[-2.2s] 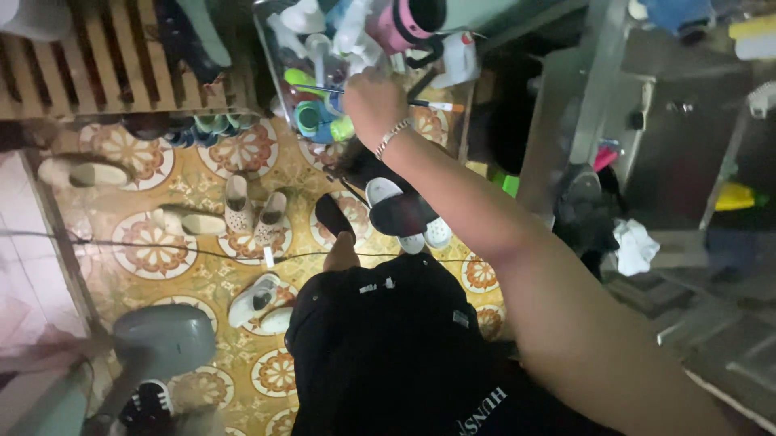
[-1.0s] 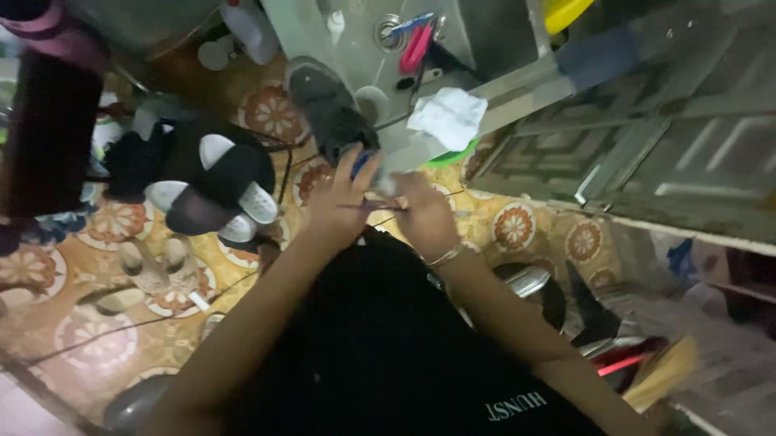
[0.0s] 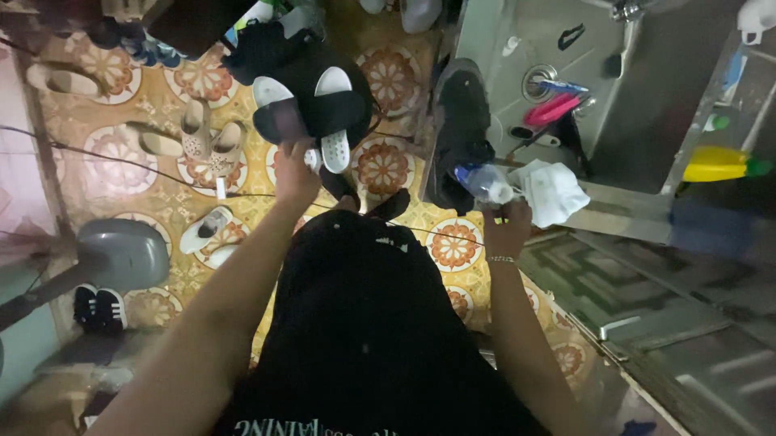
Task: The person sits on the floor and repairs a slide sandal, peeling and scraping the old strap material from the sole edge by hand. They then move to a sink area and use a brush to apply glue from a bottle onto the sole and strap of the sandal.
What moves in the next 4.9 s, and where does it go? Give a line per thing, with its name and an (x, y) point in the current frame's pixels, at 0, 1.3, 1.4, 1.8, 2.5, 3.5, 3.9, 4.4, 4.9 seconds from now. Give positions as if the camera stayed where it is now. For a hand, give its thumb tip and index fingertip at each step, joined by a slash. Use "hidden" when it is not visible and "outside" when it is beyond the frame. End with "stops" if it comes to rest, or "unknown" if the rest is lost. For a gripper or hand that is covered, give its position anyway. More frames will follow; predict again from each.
black slide sandal with red and green striped strap: (310, 117) (293, 125) (286, 130) (367, 244) (401, 334) (411, 383) (439, 363) (443, 358) (448, 359)
thin blue paintbrush: hidden (599, 286) (589, 288) (448, 222) (434, 316) (688, 317) (644, 224) (550, 226) (527, 210)
left hand: (315, 164)/(313, 140) (242, 86)/(262, 121) (214, 86)/(252, 92) (204, 223)/(261, 213) (337, 407)/(347, 386) outside outside/(409, 435) (400, 435)/(411, 421) outside/(408, 415)
right hand: (486, 210)/(500, 216) (608, 261)/(592, 268) (611, 254)/(590, 263) (409, 255)/(440, 185) (409, 338)/(392, 291) (720, 328)/(705, 296) (624, 219)/(646, 204) (512, 229)/(518, 225) (501, 215)/(501, 208)

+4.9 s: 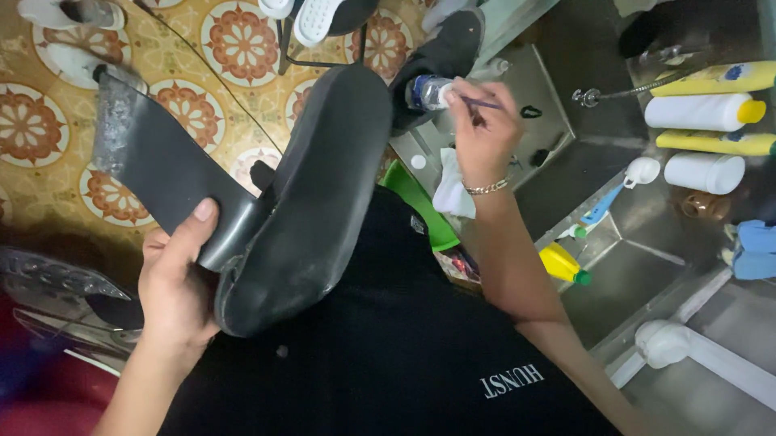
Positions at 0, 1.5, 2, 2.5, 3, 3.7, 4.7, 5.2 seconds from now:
black slide sandal with red and green striped strap: (303, 206) (312, 197) (306, 208) (296, 209) (288, 213) (285, 215) stops
thin blue paintbrush: (475, 103) (581, 129) (544, 144) (394, 183) (365, 207) (371, 218) (414, 172) (415, 192)
left hand: (204, 209)/(225, 197) (224, 193)/(226, 215) (255, 190)/(277, 205) (250, 199)/(269, 212) (239, 203)/(263, 213) (235, 204)/(259, 224) (224, 206)/(248, 226) (219, 205)/(242, 226)
right hand: (450, 97)/(458, 83) (592, 122)/(597, 117) (626, 145)/(602, 160) (425, 143)/(422, 141) (382, 189)/(387, 167) (374, 208)/(378, 184) (452, 154)/(444, 119) (453, 187)/(446, 164)

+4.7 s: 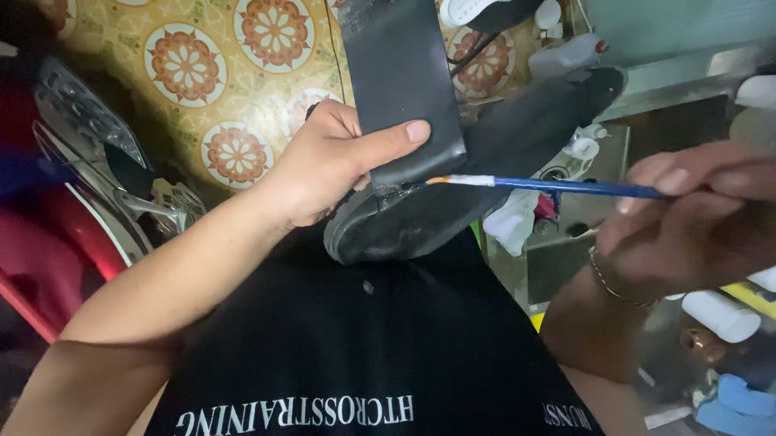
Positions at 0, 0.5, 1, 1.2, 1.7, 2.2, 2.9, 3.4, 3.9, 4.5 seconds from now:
thin blue paintbrush: (618, 190) (609, 208) (562, 223) (586, 221) (567, 237) (574, 220) (572, 200) (602, 185) (615, 181) (615, 179)
left hand: (416, 132)/(414, 160) (414, 129)/(412, 158) (428, 138)/(435, 152) (424, 137)/(434, 151) (422, 143)/(428, 163) (412, 140)/(388, 183) (409, 144)/(391, 182) (386, 129)/(402, 137) (388, 127)/(402, 133) (391, 127)/(407, 128)
right hand: (681, 192)/(693, 158) (655, 221)/(672, 198) (639, 248)/(625, 212) (645, 237)/(653, 209) (623, 257)/(635, 223) (710, 221)/(677, 208) (617, 200)/(627, 185) (679, 185)/(696, 157) (694, 187)/(698, 166) (678, 163)/(694, 162)

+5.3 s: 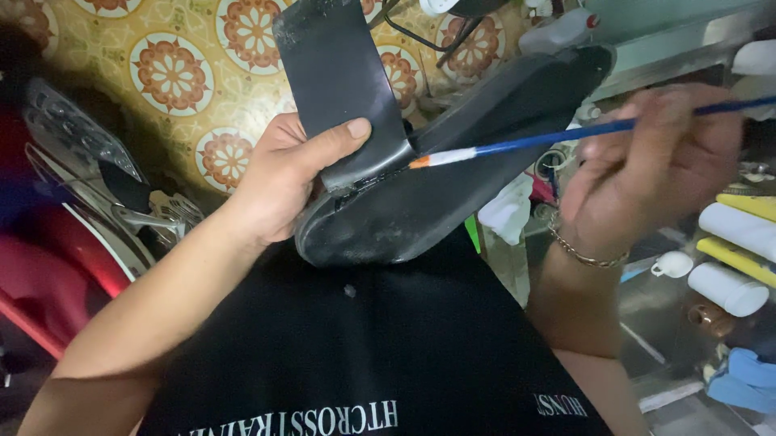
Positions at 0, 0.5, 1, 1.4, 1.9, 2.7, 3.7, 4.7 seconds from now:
black slide sandal with red and green striped strap: (427, 170) (421, 164) (419, 160) (419, 155) (411, 148) (504, 125) (496, 111) (437, 94)
thin blue paintbrush: (594, 131) (631, 149) (557, 167) (575, 166) (758, 62) (701, 229) (627, 136) (609, 140)
left hand: (356, 128)/(373, 130) (350, 117)/(370, 110) (356, 115)/(376, 104) (351, 111)/(374, 101) (352, 123)/(368, 115) (355, 206)/(354, 115) (352, 193)/(326, 104) (345, 177)/(305, 73)
right hand: (670, 103)/(654, 111) (727, 163)/(693, 161) (601, 155)/(606, 147) (629, 156)/(663, 144) (774, 183)/(758, 144) (642, 158)/(665, 131) (629, 148)/(657, 111) (580, 85)/(598, 36)

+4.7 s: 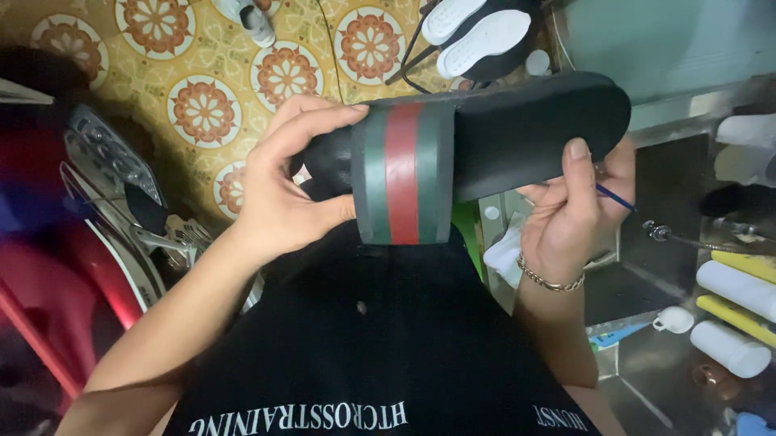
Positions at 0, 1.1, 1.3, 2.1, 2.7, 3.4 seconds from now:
black slide sandal with red and green striped strap: (461, 145) (413, 195) (416, 198) (413, 201) (423, 181) (416, 166)
thin blue paintbrush: (603, 191) (546, 199) (546, 201) (617, 197) (732, 216) (660, 244)
left hand: (381, 207)/(359, 123) (236, 71)/(337, 63) (283, 113)/(351, 113) (304, 129)/(357, 134) (326, 107)/(371, 123) (341, 111)/(370, 117)
right hand: (577, 146)/(591, 110) (507, 163)/(518, 128) (509, 165)/(518, 130) (595, 170)/(615, 146) (752, 257)/(728, 248) (647, 227)/(663, 232)

